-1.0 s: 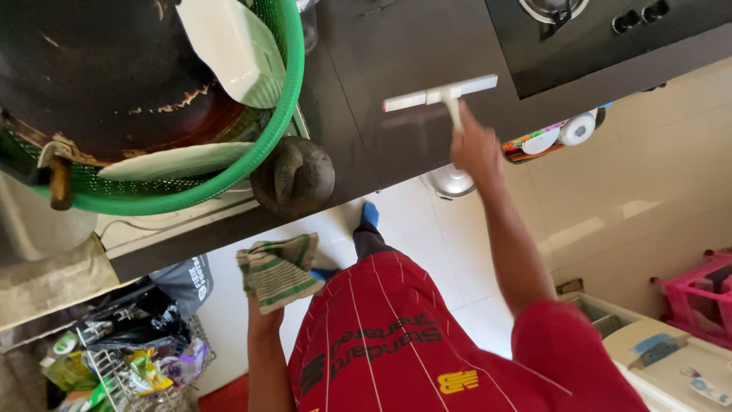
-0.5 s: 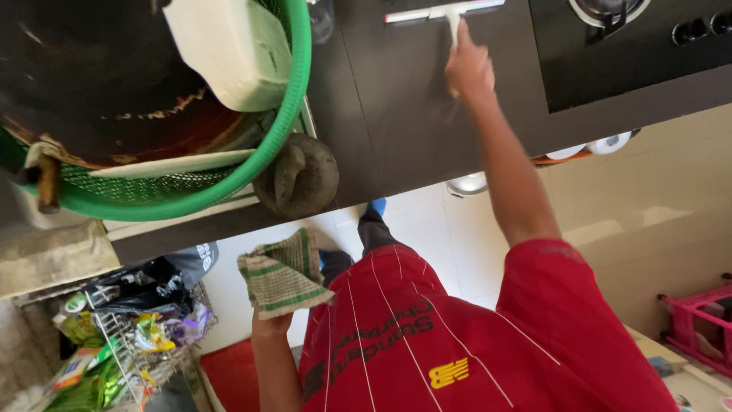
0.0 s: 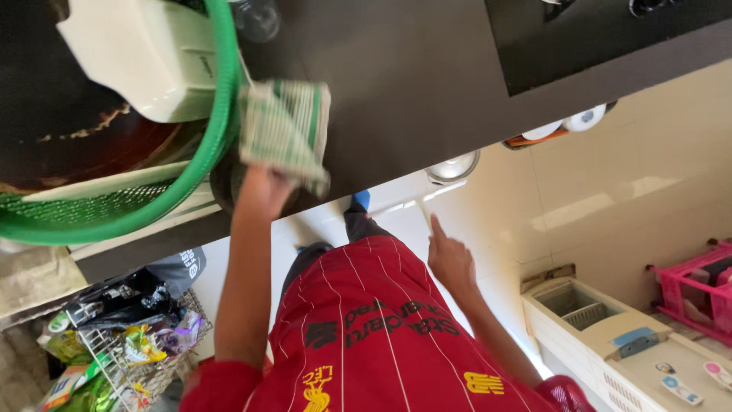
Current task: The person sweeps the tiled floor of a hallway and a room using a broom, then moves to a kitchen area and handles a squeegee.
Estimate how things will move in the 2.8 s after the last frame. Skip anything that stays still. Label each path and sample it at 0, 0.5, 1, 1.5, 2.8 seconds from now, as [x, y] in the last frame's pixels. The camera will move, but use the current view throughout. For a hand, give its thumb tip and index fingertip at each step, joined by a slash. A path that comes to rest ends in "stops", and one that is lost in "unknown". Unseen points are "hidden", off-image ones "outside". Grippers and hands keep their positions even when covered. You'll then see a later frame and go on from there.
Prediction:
white squeegee: [419, 201] [461, 159] [445, 59] [416, 162] outside
green and white striped cloth: [286, 129] [344, 22] [344, 22] [344, 22] hidden
left hand: [263, 148]/[277, 137] [324, 84]/[318, 67] [290, 264]/[305, 254] [236, 321]/[254, 303] outside
right hand: [431, 237]/[435, 211] [459, 211]/[473, 189] [456, 98]/[462, 76] [428, 181]/[433, 170] outside

